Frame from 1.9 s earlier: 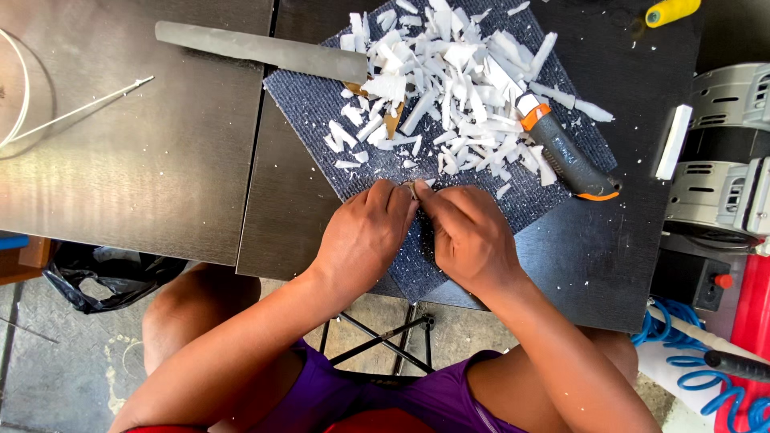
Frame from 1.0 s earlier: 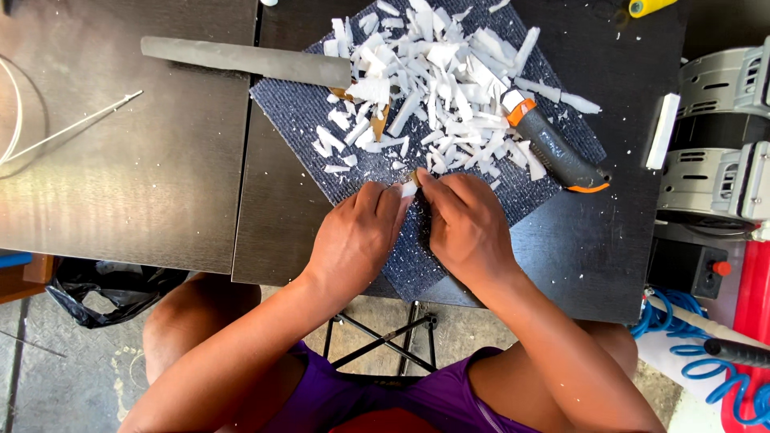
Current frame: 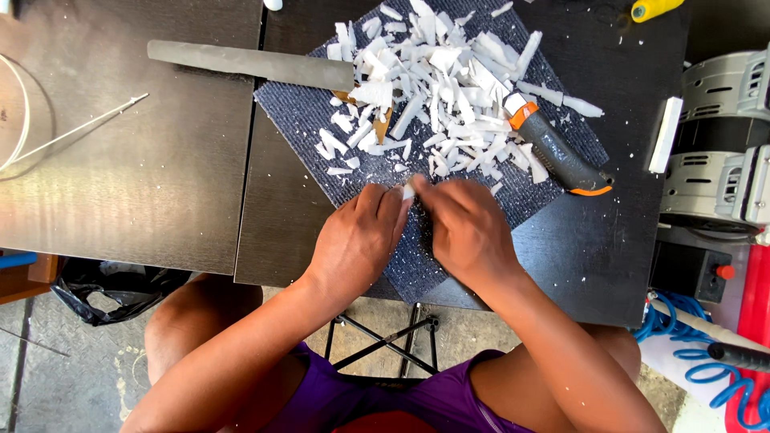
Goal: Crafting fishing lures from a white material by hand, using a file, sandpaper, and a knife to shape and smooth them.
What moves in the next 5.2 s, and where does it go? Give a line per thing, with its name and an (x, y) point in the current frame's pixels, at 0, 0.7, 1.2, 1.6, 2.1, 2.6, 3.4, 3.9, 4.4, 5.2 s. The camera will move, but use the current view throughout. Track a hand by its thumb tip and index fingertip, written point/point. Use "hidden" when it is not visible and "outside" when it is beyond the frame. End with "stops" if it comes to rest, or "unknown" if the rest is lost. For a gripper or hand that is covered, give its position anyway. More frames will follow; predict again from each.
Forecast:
small tapered white foam piece: (407, 192) (402, 189) (404, 190) (410, 189) (420, 192) (434, 200) (433, 199) (434, 192) (427, 190) (412, 195)
small gray metal blade: (414, 182) (409, 185) (410, 183) (441, 169) (455, 177) (448, 171) (450, 166) (454, 157) (452, 161) (434, 180)
left hand: (404, 207)/(393, 198) (405, 209)/(398, 199) (403, 206)/(395, 194) (405, 207)/(396, 194) (411, 206)/(398, 208) (435, 214)/(421, 210) (426, 210)/(425, 217) (438, 210)/(427, 188) (426, 204)/(420, 182) (409, 204)/(400, 200)
right hand: (440, 203)/(415, 191) (424, 202)/(410, 199) (438, 205)/(412, 194) (458, 176)/(443, 159) (449, 193)/(449, 164) (445, 188)/(443, 161) (445, 181)/(445, 158) (450, 174)/(451, 153) (446, 171)/(441, 156) (444, 188)/(433, 170)

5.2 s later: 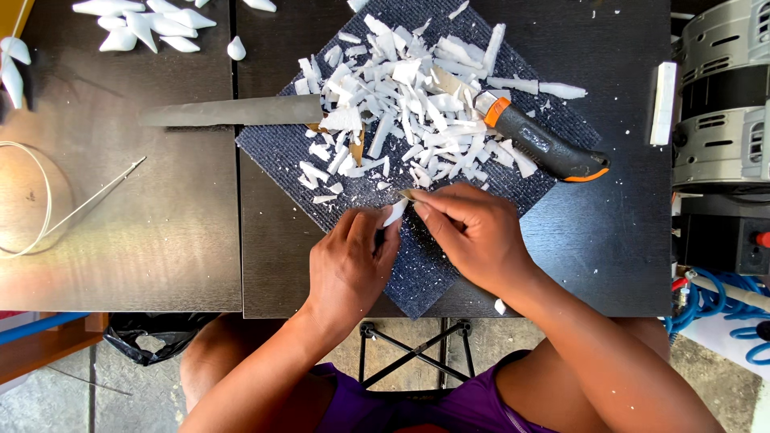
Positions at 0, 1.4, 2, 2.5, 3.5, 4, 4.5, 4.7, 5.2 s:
small gray metal blade: (410, 196) (398, 202) (396, 206) (393, 207) (395, 208) (396, 208) (389, 212) (391, 212) hidden
right hand: (421, 203)/(408, 187) (418, 220)/(399, 214) (418, 224)/(396, 221) (416, 221)/(398, 220) (431, 202)/(409, 194) (406, 215)/(396, 207) (397, 221)/(390, 216) (401, 220)/(396, 217) (399, 225)/(388, 216)

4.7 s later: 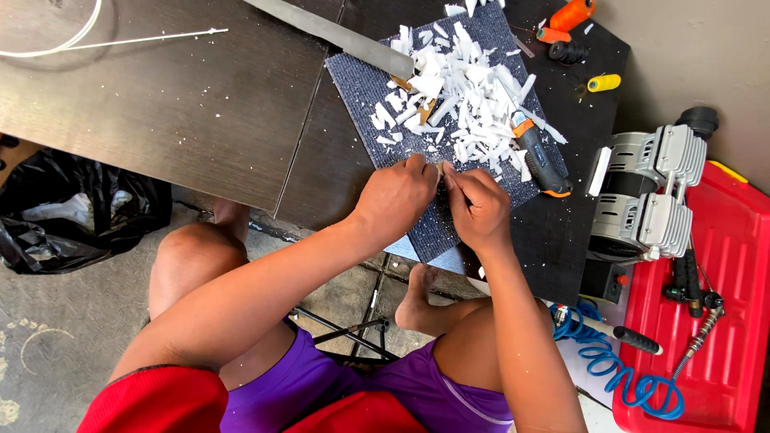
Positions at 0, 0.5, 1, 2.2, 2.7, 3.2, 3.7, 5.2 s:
small tapered white foam piece: (438, 170) (439, 169) (440, 170) (441, 170) (437, 173) (455, 167) (453, 176) (448, 175)
small gray metal blade: (443, 170) hidden hidden (450, 165) (439, 167) (472, 160) (475, 164) (469, 178)
left hand: (426, 185)/(421, 180) (429, 182)/(421, 182) (430, 184)/(420, 184) (435, 178)/(424, 180) (435, 180)/(425, 180) (447, 177)/(438, 173) (454, 188)/(451, 166) (444, 183)/(442, 168)
right hand: (450, 177)/(445, 175) (446, 181)/(441, 171) (455, 175)/(448, 169) (467, 184)/(452, 173) (461, 188)/(444, 177) (485, 166)/(473, 158) (471, 171)/(471, 157) (465, 186)/(475, 179)

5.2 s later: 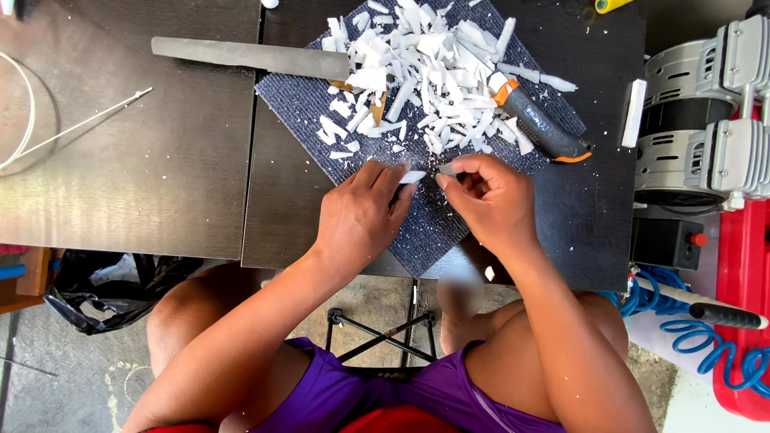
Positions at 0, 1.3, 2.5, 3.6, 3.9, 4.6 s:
small gray metal blade: (446, 170) (408, 178) (414, 167) stops
left hand: (409, 188)/(404, 171) (405, 188)/(398, 183) stops
right hand: (443, 181)/(453, 169) (435, 187)/(415, 183) (429, 176)/(416, 169) (439, 174)/(420, 170) stops

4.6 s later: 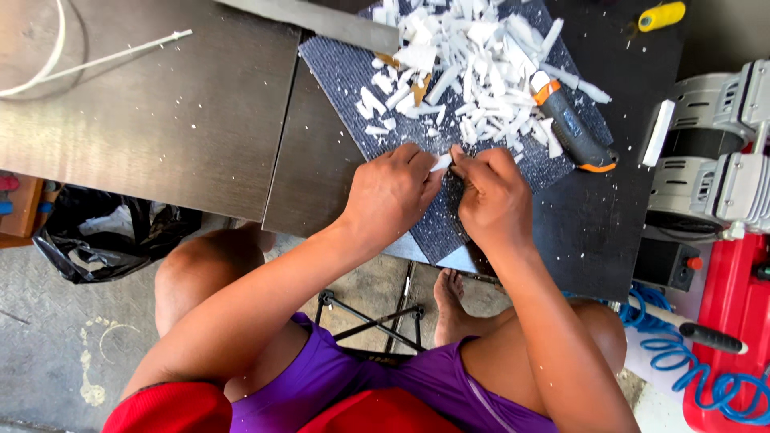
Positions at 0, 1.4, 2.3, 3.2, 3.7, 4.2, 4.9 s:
small tapered white foam piece: (440, 164) (439, 164) (434, 168) (432, 167) (448, 161) (448, 162) (448, 149)
small gray metal blade: (452, 153) (449, 156) (448, 161) (445, 158) (477, 146) (471, 151) (479, 128)
left hand: (436, 175)/(426, 170) (437, 177)/(431, 166) (436, 170)/(428, 165) (434, 170)/(427, 167) (444, 172)/(434, 163) (448, 173)/(441, 155) (444, 157)/(442, 148)
right hand: (471, 165)/(457, 162) (457, 170)/(452, 154) (452, 176)/(445, 175) (451, 175)/(441, 174) (493, 152)/(480, 139) (486, 151)/(468, 153) (487, 136)/(472, 136)

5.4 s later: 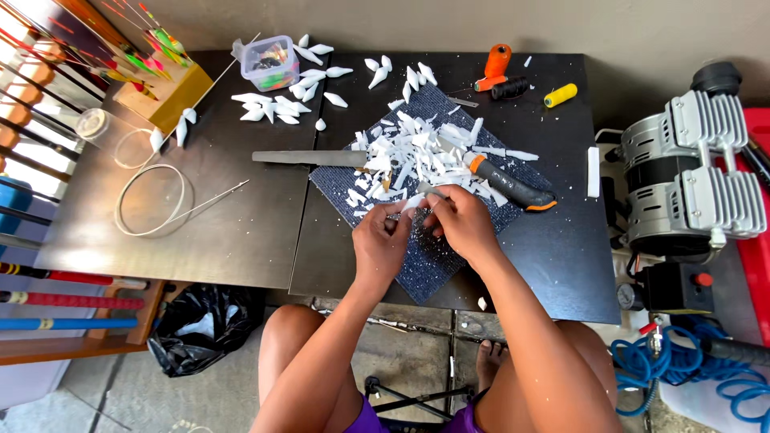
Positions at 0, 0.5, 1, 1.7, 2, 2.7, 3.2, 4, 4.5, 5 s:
small tapered white foam piece: (413, 202) (428, 217) (422, 226) (407, 234) stops
small gray metal blade: (432, 191) (440, 194) (435, 201) (421, 226) (409, 229) (412, 225) (412, 225) (404, 227) (407, 223) (411, 222)
left hand: (408, 214)/(403, 208) (421, 230)/(415, 226) (427, 234)/(412, 215) (406, 242)/(400, 236) stops
right hand: (431, 196)/(426, 192) (436, 198)/(436, 192) (431, 206)/(430, 204) (429, 236)/(421, 225) (417, 240)/(409, 225) (424, 233)/(413, 226) (425, 235)/(416, 227) (411, 238)/(401, 227) (414, 232)/(407, 227) (418, 233)/(413, 228)

